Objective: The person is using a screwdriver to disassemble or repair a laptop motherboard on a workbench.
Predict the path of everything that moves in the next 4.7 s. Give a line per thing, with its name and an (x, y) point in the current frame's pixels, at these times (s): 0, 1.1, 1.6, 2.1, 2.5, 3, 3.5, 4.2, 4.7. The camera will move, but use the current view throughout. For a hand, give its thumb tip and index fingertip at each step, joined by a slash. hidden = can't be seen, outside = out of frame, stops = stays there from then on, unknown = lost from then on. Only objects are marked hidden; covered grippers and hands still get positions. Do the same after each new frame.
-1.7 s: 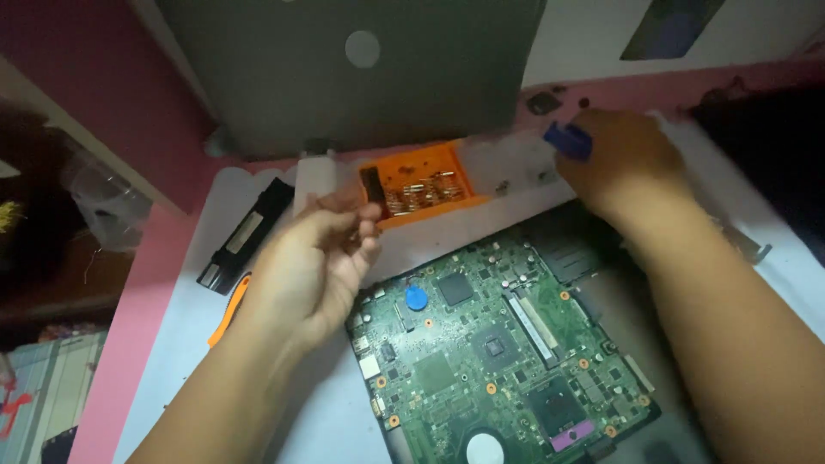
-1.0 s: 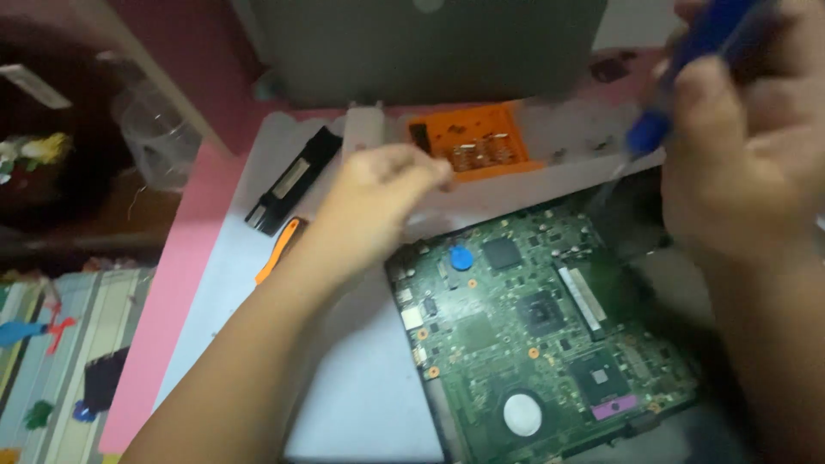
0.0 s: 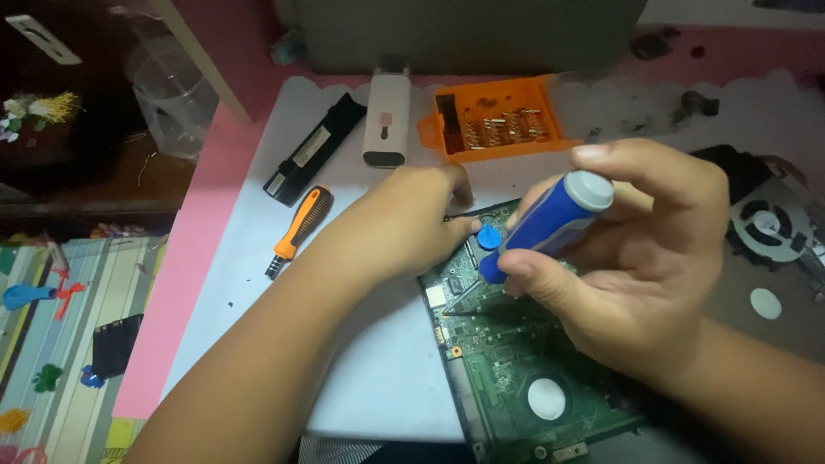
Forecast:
blue and grey screwdriver: (532, 232) (541, 228) (492, 265) (471, 243) (466, 268) (488, 250) (495, 236) (500, 253) (495, 258)
left hand: (477, 224)/(466, 205) (476, 226)/(465, 206) (484, 238)/(479, 252) (463, 304)/(449, 302) (475, 317)/(481, 256) (479, 307)/(497, 294) (491, 302)/(471, 272) (483, 305)/(481, 277) (501, 338)/(491, 262)
right hand: (506, 261)/(593, 162) (517, 250)/(602, 160) (476, 307)/(496, 210) (434, 310)/(465, 172) (493, 272)/(425, 244) (477, 297)/(497, 201) (515, 266)/(494, 191) (531, 270)/(501, 205) (486, 310)/(491, 202)

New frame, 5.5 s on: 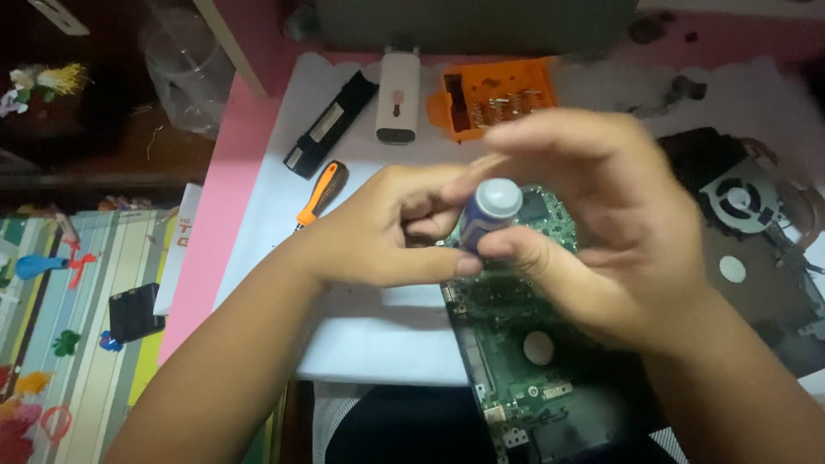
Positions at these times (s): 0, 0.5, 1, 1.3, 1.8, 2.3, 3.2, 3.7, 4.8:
blue and grey screwdriver: (486, 217) (484, 233) (496, 219) (495, 208) (639, 163) (688, 204) (514, 255) (543, 256) (616, 227)
left hand: (477, 267)/(477, 229) (480, 268)/(445, 248) (488, 269)/(478, 263) (492, 277)/(504, 249) (410, 180)/(466, 153) (476, 203)/(482, 162) (458, 239)/(500, 158) (478, 245)/(496, 188) (465, 169)/(478, 166)
right hand: (486, 239)/(505, 141) (466, 273)/(458, 198) (478, 254)/(505, 125) (484, 241)/(495, 140) (664, 151)/(712, 39) (748, 190)/(787, 92) (463, 256)/(471, 234) (483, 264)/(484, 237) (544, 215)/(546, 208)

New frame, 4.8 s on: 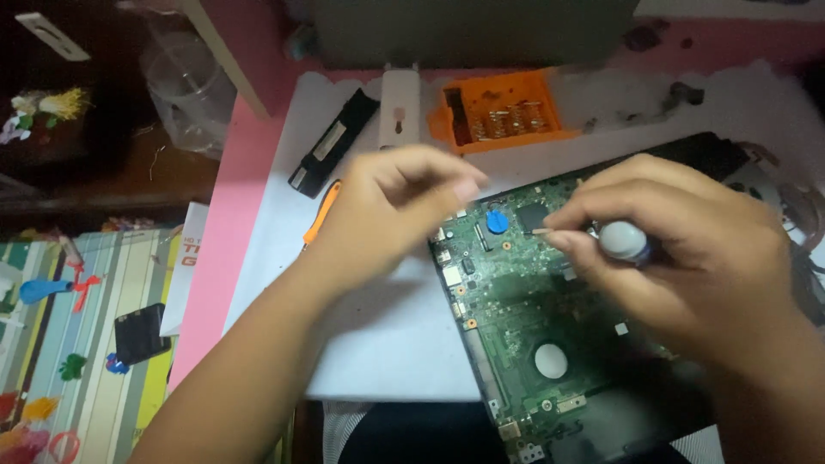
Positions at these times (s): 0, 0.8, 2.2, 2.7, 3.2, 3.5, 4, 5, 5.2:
blue and grey screwdriver: (625, 244) (582, 252) (679, 98) (703, 76) (593, 115) (477, 127) (471, 128) (463, 127) (446, 131)
tiny metal screw: (541, 232) (518, 243) hidden hidden hidden hidden hidden hidden hidden
left hand: (471, 188)/(484, 184) (516, 249)/(523, 238) (420, 154)/(414, 183) (409, 138)/(399, 180) (425, 160)/(447, 174) (432, 170)/(456, 167) (440, 181)/(445, 177) (440, 186)/(442, 181) (434, 189)/(437, 191)
right hand: (552, 233)/(554, 225) (519, 255)/(545, 233) (648, 107)/(649, 101) (664, 91)/(666, 56) (563, 124)/(634, 25) (436, 125)/(497, 68) (427, 131)/(486, 68) (418, 140)/(468, 67) (425, 154)/(432, 79)

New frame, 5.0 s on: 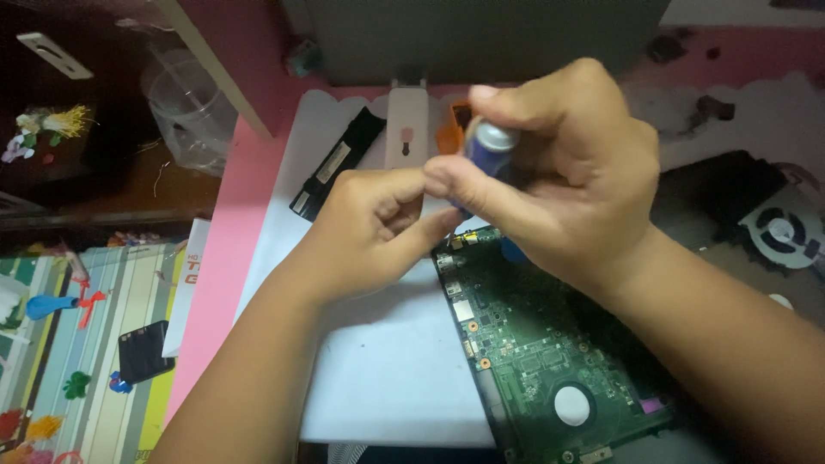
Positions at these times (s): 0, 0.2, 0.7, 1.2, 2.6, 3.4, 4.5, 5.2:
blue and grey screwdriver: (483, 157) (464, 164) (452, 170) (459, 178) (453, 166) (462, 164) (498, 120) (522, 92)
left hand: (456, 218)/(458, 212) (449, 222)/(453, 224) (473, 233)/(463, 202) (469, 218)/(436, 213) (476, 234)/(426, 219) (469, 212)/(436, 207) (377, 184)/(419, 152) (445, 247)/(450, 224)
right hand: (433, 174)/(491, 96) (442, 194)/(451, 112) (447, 185)/(431, 93) (451, 227)/(420, 157) (434, 203)/(424, 89) (442, 210)/(429, 116) (500, 89)/(493, 58) unknown

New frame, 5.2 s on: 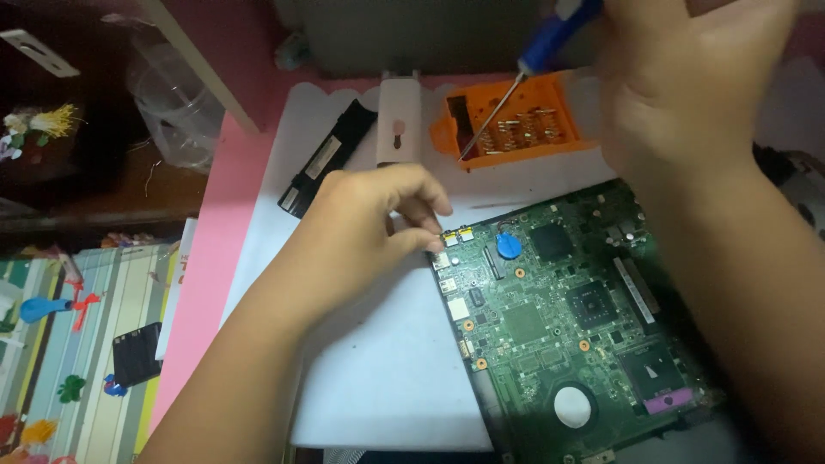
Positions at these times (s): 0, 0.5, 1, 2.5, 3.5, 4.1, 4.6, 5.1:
blue and grey screwdriver: (511, 78) (528, 60) (534, 159) (689, 37) (578, 86) (574, 89) (600, 131) (598, 125)
left hand: (436, 244)/(441, 220) (426, 250)/(446, 239) (428, 194)/(375, 167) (446, 209)/(472, 217) (495, 232)/(489, 222) (494, 231)/(489, 222) (562, 185)/(561, 179) (570, 180)/(549, 179)

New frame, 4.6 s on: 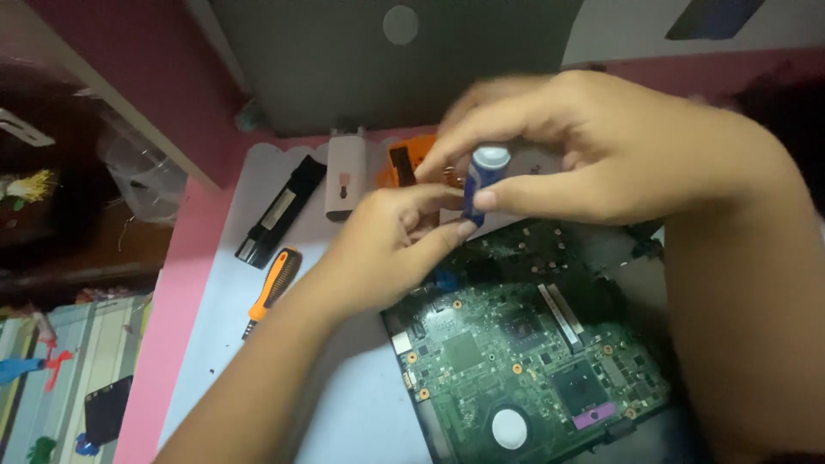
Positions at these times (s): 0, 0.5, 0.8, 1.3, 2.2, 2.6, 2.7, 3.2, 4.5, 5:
blue and grey screwdriver: (482, 187) (477, 184) (474, 176) (461, 186) (462, 186) (464, 175) (461, 172) (455, 171) (475, 177) (540, 147)
left hand: (468, 230)/(473, 223) (473, 225)/(461, 224) (471, 222)/(471, 199) (486, 229)/(442, 226) (479, 228)/(461, 216) (473, 218)/(458, 199) (475, 219)/(467, 197) (476, 213)/(455, 202) (482, 220)/(471, 210) (402, 209)/(438, 188)
right hand: (479, 205)/(422, 173) (468, 210)/(430, 180) (470, 191)/(422, 128) (452, 186)/(425, 164) (451, 199)/(412, 149) (447, 185)/(411, 134) (462, 174)/(412, 139) (419, 160)/(450, 129) (495, 170)/(437, 140) unknown

